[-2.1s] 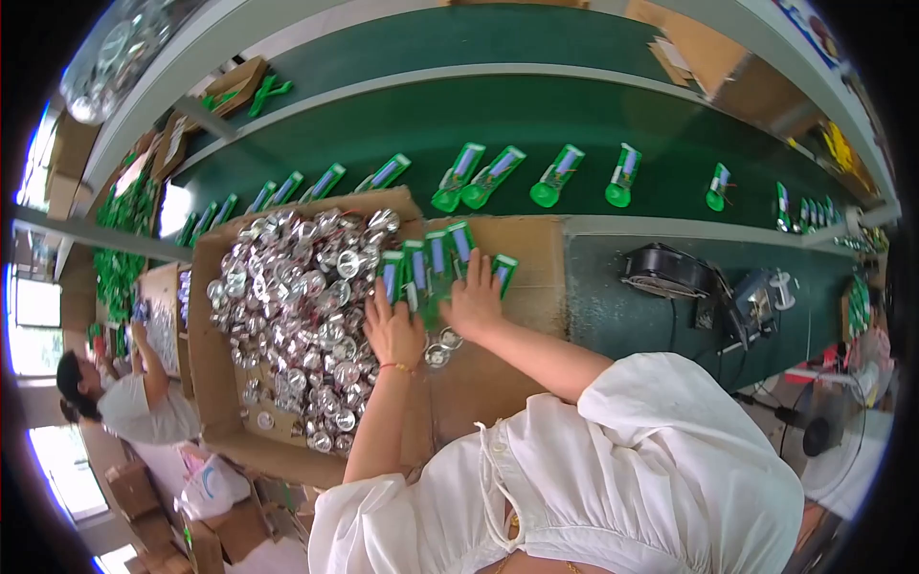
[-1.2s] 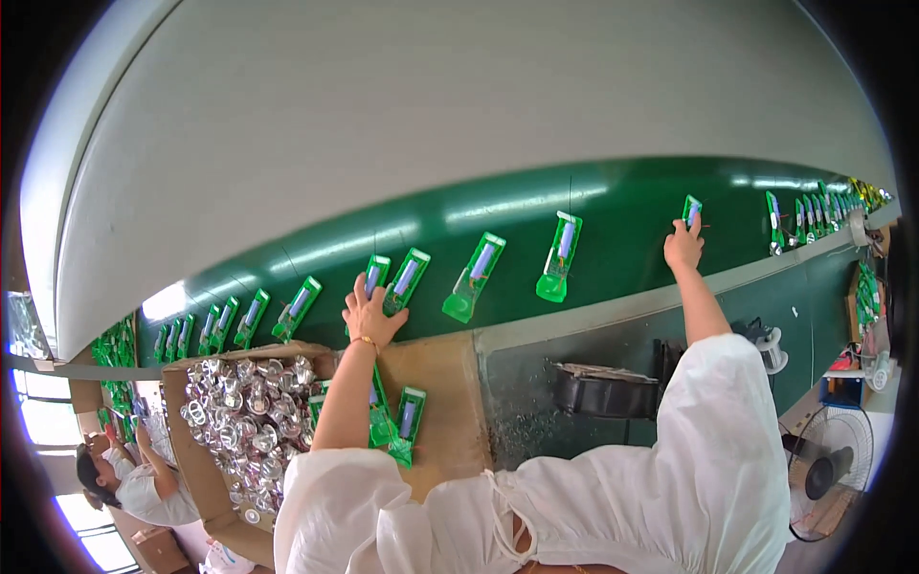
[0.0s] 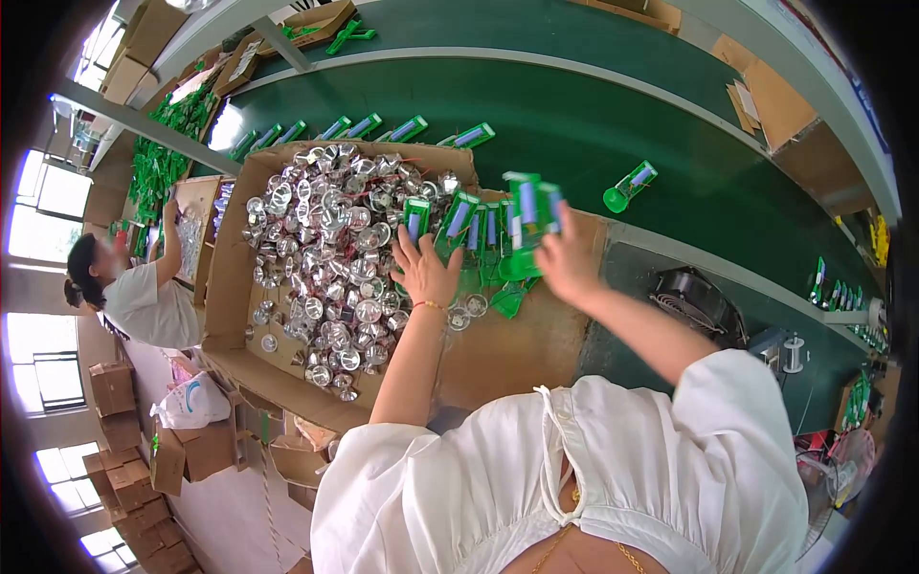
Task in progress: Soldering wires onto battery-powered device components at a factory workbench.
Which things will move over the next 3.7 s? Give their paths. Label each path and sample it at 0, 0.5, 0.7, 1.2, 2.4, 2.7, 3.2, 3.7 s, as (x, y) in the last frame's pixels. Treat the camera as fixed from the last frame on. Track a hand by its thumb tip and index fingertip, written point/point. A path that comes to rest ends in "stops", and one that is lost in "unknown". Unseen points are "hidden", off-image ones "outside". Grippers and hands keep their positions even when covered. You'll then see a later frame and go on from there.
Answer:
pair of green battery housings: (437, 230) (429, 252) (435, 232) stops
green battery housing: (549, 222) (511, 242) (494, 247) stops
green battery housing: (524, 222) (483, 252) (461, 245) stops
pile of silver reflector cups: (333, 258) (333, 258) (333, 258) (355, 252) (352, 283) (335, 275) (341, 283) (341, 283)
left hand: (457, 251)/(428, 235) (453, 318)/(430, 286) (357, 320)/(323, 294) (242, 238)/(246, 238) (291, 315)/(298, 311) (299, 343)/(289, 325) (417, 307)/(422, 289) (532, 409)/(566, 384)
right hand: (540, 247)/(549, 241) (486, 283)/(502, 266) (463, 244)/(467, 215) (362, 162)/(380, 145) (316, 287)/(311, 263) (328, 304)/(311, 272) outside/(387, 563) (603, 453)/(599, 450)

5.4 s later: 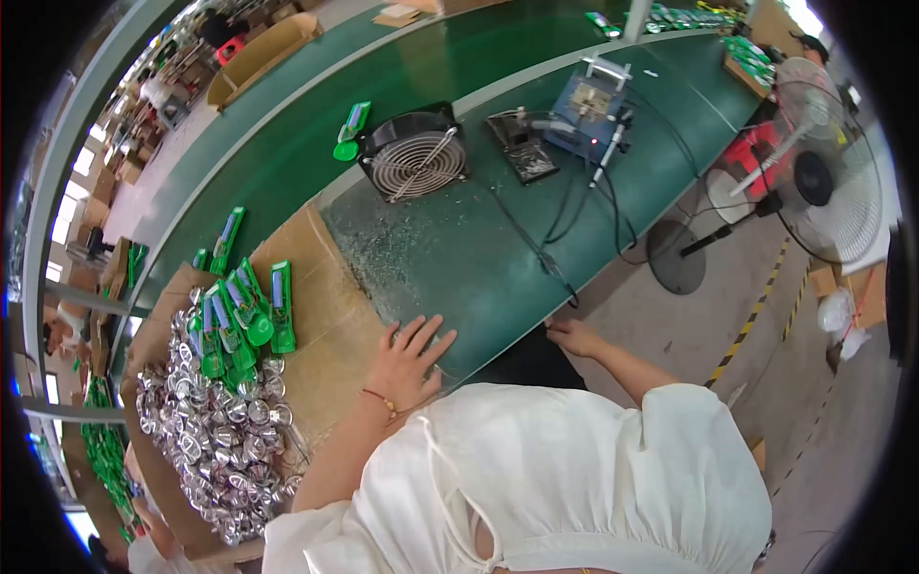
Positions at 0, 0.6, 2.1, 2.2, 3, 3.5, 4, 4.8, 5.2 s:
soldering iron with solder feeder: (554, 128) (554, 128) (476, 274) (452, 296) (441, 325) (435, 325) (426, 320) stops
silver reflector cup: hidden hidden hidden hidden (342, 389) (358, 399) hidden hidden hidden
left hand: (439, 370)/(454, 332) (392, 350)/(389, 327) (298, 390)/(286, 393) (282, 384)/(267, 386) (325, 370)/(325, 371) (341, 369)/(343, 368) (360, 352)/(355, 357) unknown
right hand: (552, 333)/(555, 333) (491, 253)/(480, 241) (474, 272)/(475, 262) (449, 297)/(453, 286) (448, 332)/(452, 317) (438, 325)/(442, 316) (427, 320)/(433, 315) stops

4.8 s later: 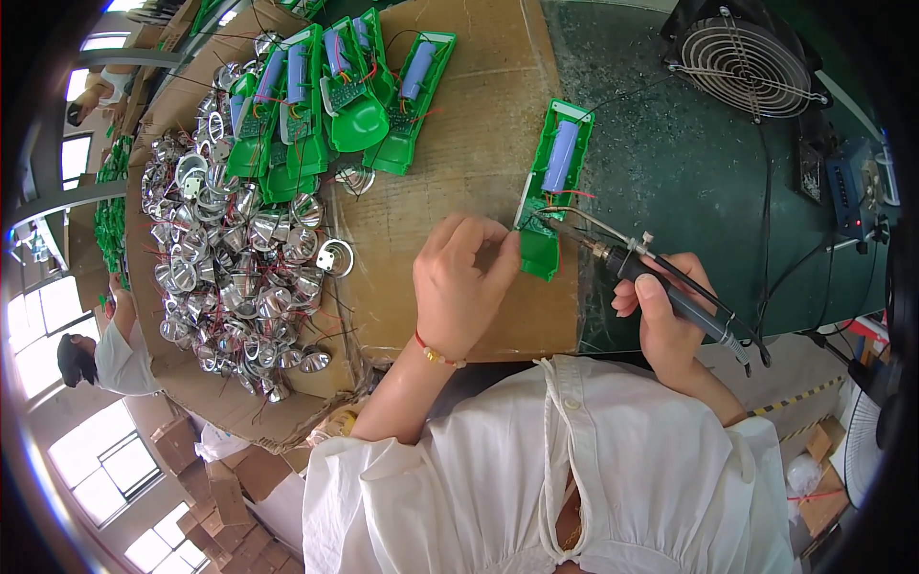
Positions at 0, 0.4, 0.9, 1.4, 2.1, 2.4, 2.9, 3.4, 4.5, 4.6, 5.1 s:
soldering iron with solder feeder: (649, 277) (647, 278) (666, 283) (667, 289) (647, 287) (653, 285) (647, 288) (665, 287) (736, 232) (732, 232) (730, 218)
green battery housing: outside outside outside outside outside outside outside outside outside outside (510, 116)
silver reflector cup: hidden hidden hidden (491, 295) (525, 299) (523, 301) (520, 300) (518, 302) outside stops
right hand: (642, 276)/(647, 263) (635, 276)/(639, 263) (659, 280)/(663, 264) (667, 286)/(670, 271) (639, 287)/(646, 275) (643, 280)/(646, 271) (639, 286)/(645, 276) (662, 285)/(665, 271) (729, 215)/(725, 212) (723, 216)/(722, 213) (731, 215)/(725, 207)

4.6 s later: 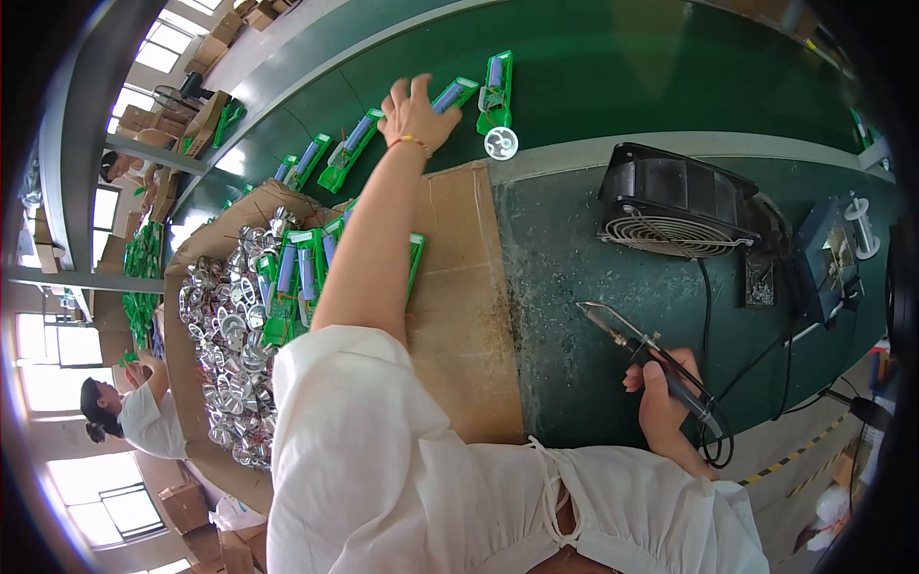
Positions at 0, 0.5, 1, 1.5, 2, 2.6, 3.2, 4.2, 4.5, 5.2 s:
soldering iron with solder feeder: (661, 370) (656, 361) (609, 404) (605, 415) (572, 435) (558, 428) (554, 427) (551, 416) (552, 412) (588, 404)
green battery housing: (438, 109) (467, 314) (461, 364) stops
silver reflector cup: hidden hidden hidden (403, 440) (423, 436) hidden hidden hidden hidden (450, 439)
left hand: (454, 112)/(432, 79) (484, 357)/(460, 301) (364, 392)/(350, 393) (421, 438)/(394, 427) (431, 406)/(433, 406) (455, 400)/(454, 397) (459, 398)/(456, 397) (457, 401)/(456, 399) stops
right hand: (649, 360)/(653, 353) (655, 360)/(654, 350) (604, 403)/(608, 389) (594, 410)/(601, 393) (554, 435)/(564, 422) (543, 424)/(553, 413) (539, 423)/(549, 413) (538, 412)/(547, 403) (541, 406)/(549, 399) (579, 402)/(586, 389)

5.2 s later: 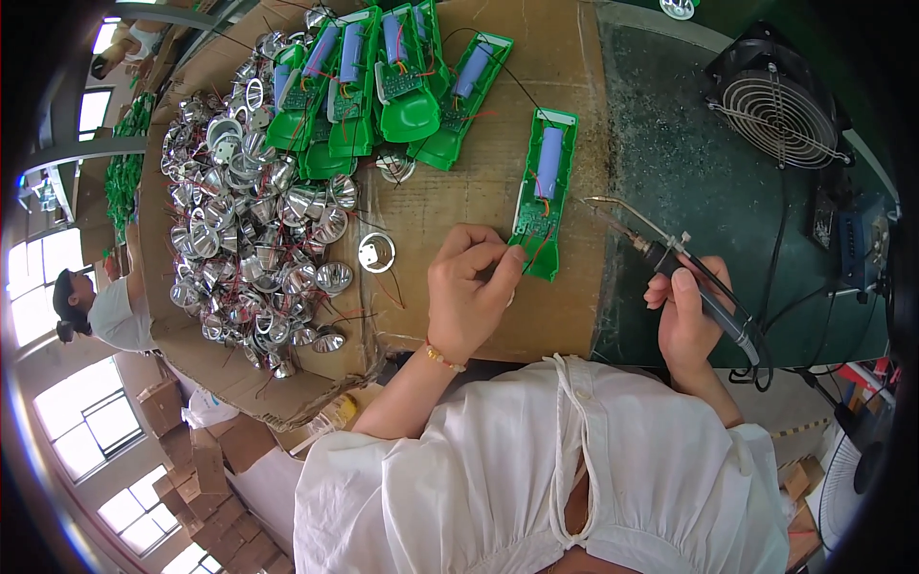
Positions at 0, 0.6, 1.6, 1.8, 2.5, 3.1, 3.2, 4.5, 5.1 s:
soldering iron with solder feeder: (685, 278) (723, 260) (737, 250) (729, 265) (656, 310) (642, 292) (642, 292) (655, 305) (666, 300)
green battery housing: (543, 192) (613, 39) outside stops
green battery housing: hidden outside (548, 166) (541, 206) stops
silver reflector cup: (507, 297) (601, 122) (643, 2) stops
left hand: (518, 250)/(515, 251) (584, 74)/(576, 81) (565, 214)/(552, 144) (462, 256)/(437, 218) (513, 259)/(507, 256) (513, 242)/(505, 250) (514, 242)/(505, 250) (531, 252)/(523, 252) (531, 249)/(522, 252)
right hand: (679, 271)/(681, 261) (715, 249)/(715, 245) (735, 240)/(731, 234) (725, 254)/(722, 246) (642, 304)/(651, 292) (624, 282)/(631, 277) (627, 282)/(633, 276) (640, 297)/(647, 288) (656, 292)/(663, 283)

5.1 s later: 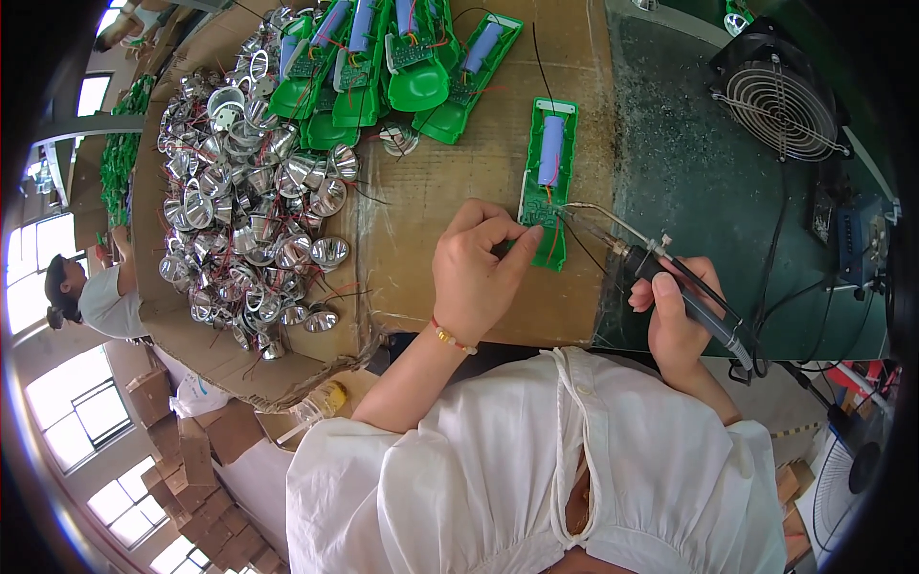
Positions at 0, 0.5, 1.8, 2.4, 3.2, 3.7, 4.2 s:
soldering iron with solder feeder: (669, 281) (719, 257) (722, 248) (698, 270) (656, 302) (647, 294) (651, 290)
green battery housing: (546, 182) (598, 63) outside outside hidden hidden hidden
silver reflector cup: hidden (586, 162) outside outside hidden hidden hidden
silver reflector cup: (399, 138) (399, 138) (399, 138) (427, 253) (482, 256) hidden hidden
left hand: (533, 229)/(524, 231) (567, 97)/(556, 108) (474, 173)/(434, 143) (432, 251)/(407, 245) (519, 240)/(508, 241) stops
right hand: (660, 273)/(666, 265) (709, 242)/(709, 239) (713, 232)/(711, 226) unknown

